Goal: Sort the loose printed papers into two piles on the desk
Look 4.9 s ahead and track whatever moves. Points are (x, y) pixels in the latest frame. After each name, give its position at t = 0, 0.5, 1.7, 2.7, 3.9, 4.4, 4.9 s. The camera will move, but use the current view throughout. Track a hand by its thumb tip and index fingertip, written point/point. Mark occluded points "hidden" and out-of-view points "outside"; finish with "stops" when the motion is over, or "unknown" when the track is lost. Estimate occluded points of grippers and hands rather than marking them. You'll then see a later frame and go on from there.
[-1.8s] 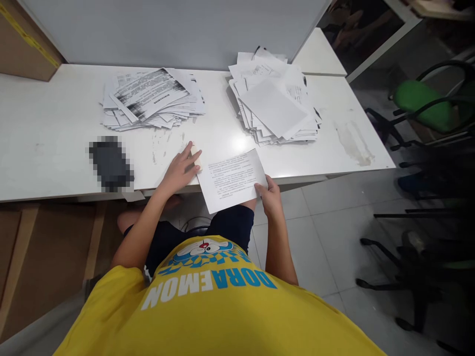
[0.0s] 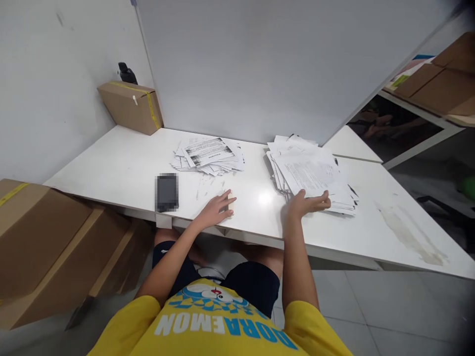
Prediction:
right hand: (303, 191)/(325, 191) (295, 189)/(309, 180) (294, 187)/(307, 179) (295, 187)/(307, 180) (295, 187)/(306, 179) (291, 185)/(299, 175) (294, 185)/(302, 177)

